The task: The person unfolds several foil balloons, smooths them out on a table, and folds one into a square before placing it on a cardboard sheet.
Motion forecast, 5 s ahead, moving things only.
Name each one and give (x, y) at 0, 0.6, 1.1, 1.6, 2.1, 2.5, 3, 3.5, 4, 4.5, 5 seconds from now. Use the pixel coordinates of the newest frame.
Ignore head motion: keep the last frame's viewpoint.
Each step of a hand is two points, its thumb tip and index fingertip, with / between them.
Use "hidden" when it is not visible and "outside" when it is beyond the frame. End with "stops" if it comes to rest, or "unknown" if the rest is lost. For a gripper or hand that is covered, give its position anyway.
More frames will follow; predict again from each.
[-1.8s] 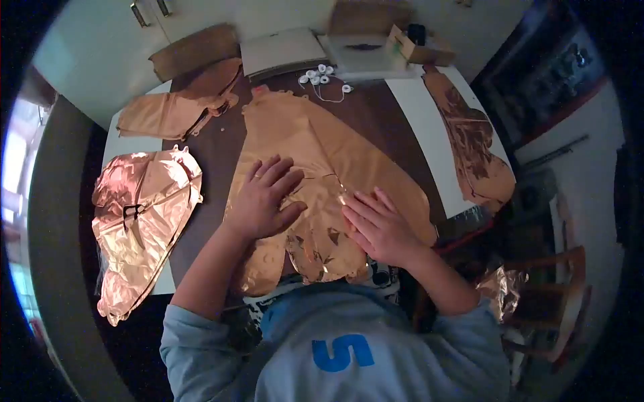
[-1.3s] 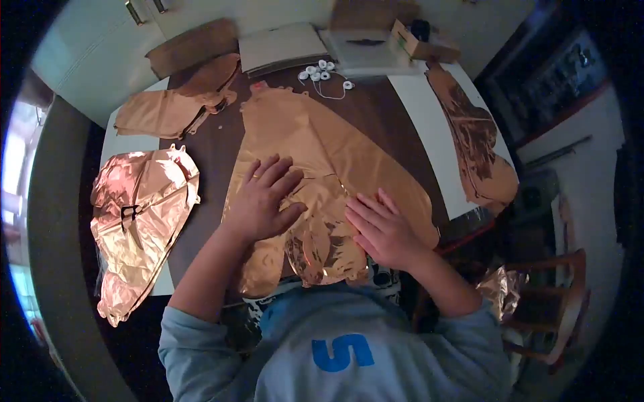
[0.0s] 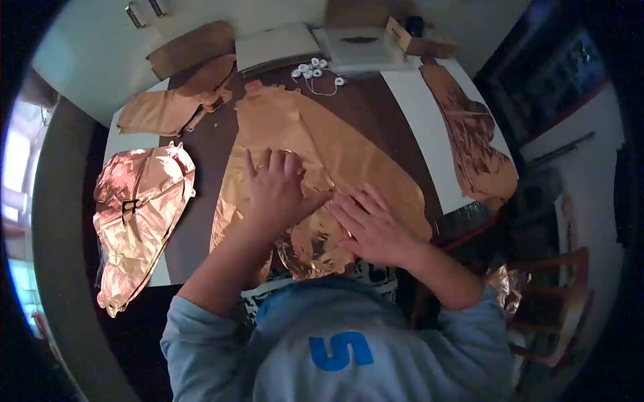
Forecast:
rose-gold foil letter balloon: (314, 181) (313, 182) (306, 173) (298, 171) (289, 173) (288, 174) (295, 172) (295, 172) (299, 175) (299, 176) (271, 178)
left hand: (326, 195)/(299, 165) (328, 197)/(297, 162) (326, 195)/(294, 160) (324, 193)/(293, 160) (311, 185)/(290, 156) (297, 196)/(278, 162) (306, 195)/(289, 157) (308, 194)/(291, 159) (312, 203)/(294, 162) (313, 203)/(295, 165) (295, 189)/(286, 161)
right hand: (342, 246)/(336, 208) (360, 262)/(349, 246) (381, 177)/(396, 155) (390, 183)/(398, 170) (325, 137)/(329, 129) (324, 151)/(316, 133) (324, 152)/(319, 130) (358, 168)/(375, 145) (404, 204)/(416, 199) (411, 210)/(423, 204) (325, 248)/(325, 231)

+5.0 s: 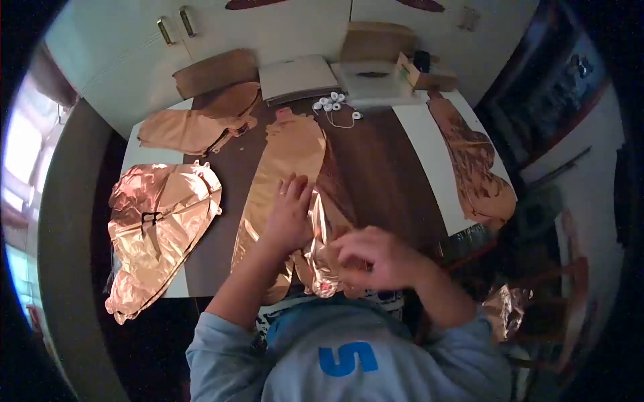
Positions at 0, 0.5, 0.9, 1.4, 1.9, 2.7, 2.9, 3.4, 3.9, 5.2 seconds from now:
left hand: (318, 212)/(311, 186) (319, 218)/(312, 182) (314, 210)/(312, 184) (311, 213)/(310, 182) (334, 181)/(339, 162) (337, 166)/(331, 153) (335, 159)/(327, 144) (333, 154)/(324, 138) (317, 140)/(310, 124) (297, 231)/(281, 194)
right hand: (349, 262)/(349, 247) (336, 218)/(333, 182) (338, 207)/(336, 171) (337, 215)/(335, 175) (337, 216)/(335, 180) (343, 228)/(342, 189) (348, 240)/(346, 200) (354, 252)/(351, 211) (337, 218)/(334, 180) (341, 212)/(328, 186)

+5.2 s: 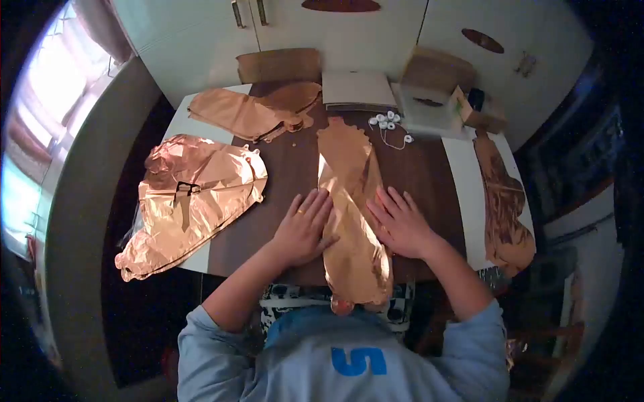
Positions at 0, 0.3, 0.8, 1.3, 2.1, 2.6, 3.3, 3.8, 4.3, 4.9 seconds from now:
rose-gold foil letter balloon: (352, 209) (352, 208) (353, 206) (353, 204) (354, 202) (355, 196) (352, 192) (353, 189) (353, 191) (357, 245)
cardboard insert printed FALL: (357, 87) (357, 87) (357, 87) (357, 87) (357, 87) (357, 87) (354, 86) (353, 86) (353, 86) (351, 203)
left hand: (333, 235)/(326, 197) (341, 240)/(332, 199) (326, 211)/(332, 190) (325, 185)/(328, 166) (355, 240)/(340, 196) (356, 243)/(346, 196) (355, 243)/(347, 199) (356, 243)/(347, 200) (356, 245)/(348, 200) (333, 258)/(331, 223)
right hand: (377, 227)/(371, 199) (378, 228)/(371, 201) (332, 261)/(327, 244) (326, 272)/(324, 239) (363, 242)/(370, 203) (376, 130)/(379, 115) (357, 108)/(361, 104) (350, 104)/(356, 97) (351, 76)/(355, 74) (401, 224)/(391, 222)

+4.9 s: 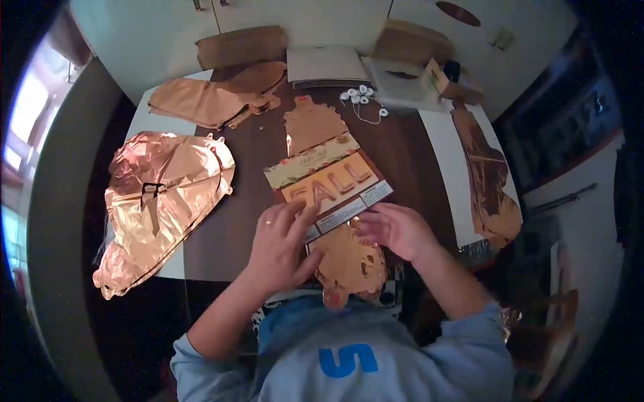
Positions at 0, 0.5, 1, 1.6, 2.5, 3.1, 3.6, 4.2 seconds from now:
rose-gold foil letter balloon: (340, 231) (339, 230) (347, 259) (347, 269) (342, 203) (345, 199) (350, 211) (347, 199)
cardboard insert printed FALL: (328, 185) (336, 183) (344, 210) (346, 221) stops
left hand: (316, 249)/(309, 210) (303, 230)/(314, 204) (309, 283)/(323, 256) (316, 276)/(323, 262) (348, 284)/(357, 247) (351, 294)/(359, 244) (365, 224)/(378, 184) (363, 288)/(370, 244)
right hand: (385, 204)/(373, 202) (374, 283)/(357, 250) (375, 283)/(371, 274) (382, 267)/(378, 255) (384, 250)/(379, 224) (352, 291)/(362, 247) (351, 292)/(359, 249) (390, 180)/(394, 163)

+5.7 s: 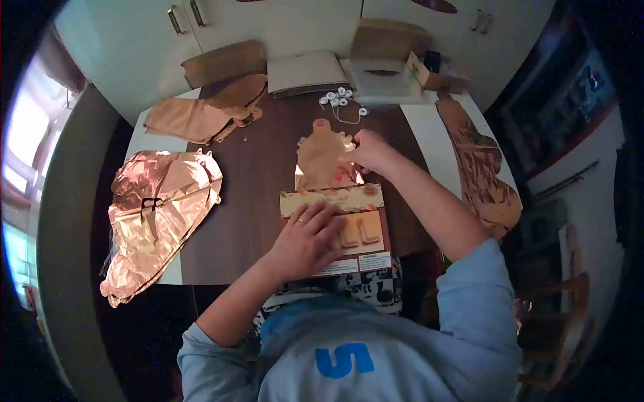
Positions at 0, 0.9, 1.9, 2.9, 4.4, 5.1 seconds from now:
rose-gold foil letter balloon: (327, 169) (334, 218) (339, 235) (335, 238) (321, 234) (321, 232)
cardboard insert printed FALL: (337, 229) (337, 230) (338, 259) (337, 246) (330, 243) (330, 241)
left hand: (338, 253)/(343, 219) (313, 250)/(304, 224) (298, 260)/(294, 220) (299, 226)/(302, 206) (313, 259)/(306, 225) (326, 262)/(308, 222)
right hand: (342, 160)/(354, 147) (364, 227)/(354, 214) (365, 278)/(358, 262) (365, 295)/(366, 288) (316, 259)/(326, 216) (308, 251)/(308, 210)

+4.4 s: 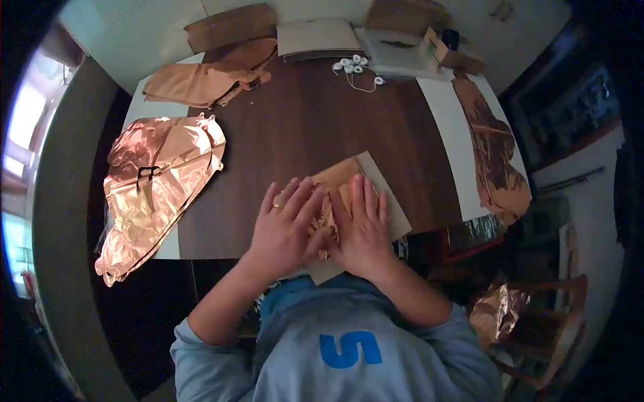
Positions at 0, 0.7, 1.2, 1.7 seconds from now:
left hand: (323, 233)/(317, 195) (337, 237)/(319, 192) (337, 239)/(317, 195) (352, 219)/(329, 171)
right hand: (325, 233)/(338, 186) (317, 224)/(319, 179) (333, 214)/(338, 167) (337, 213)/(338, 168)

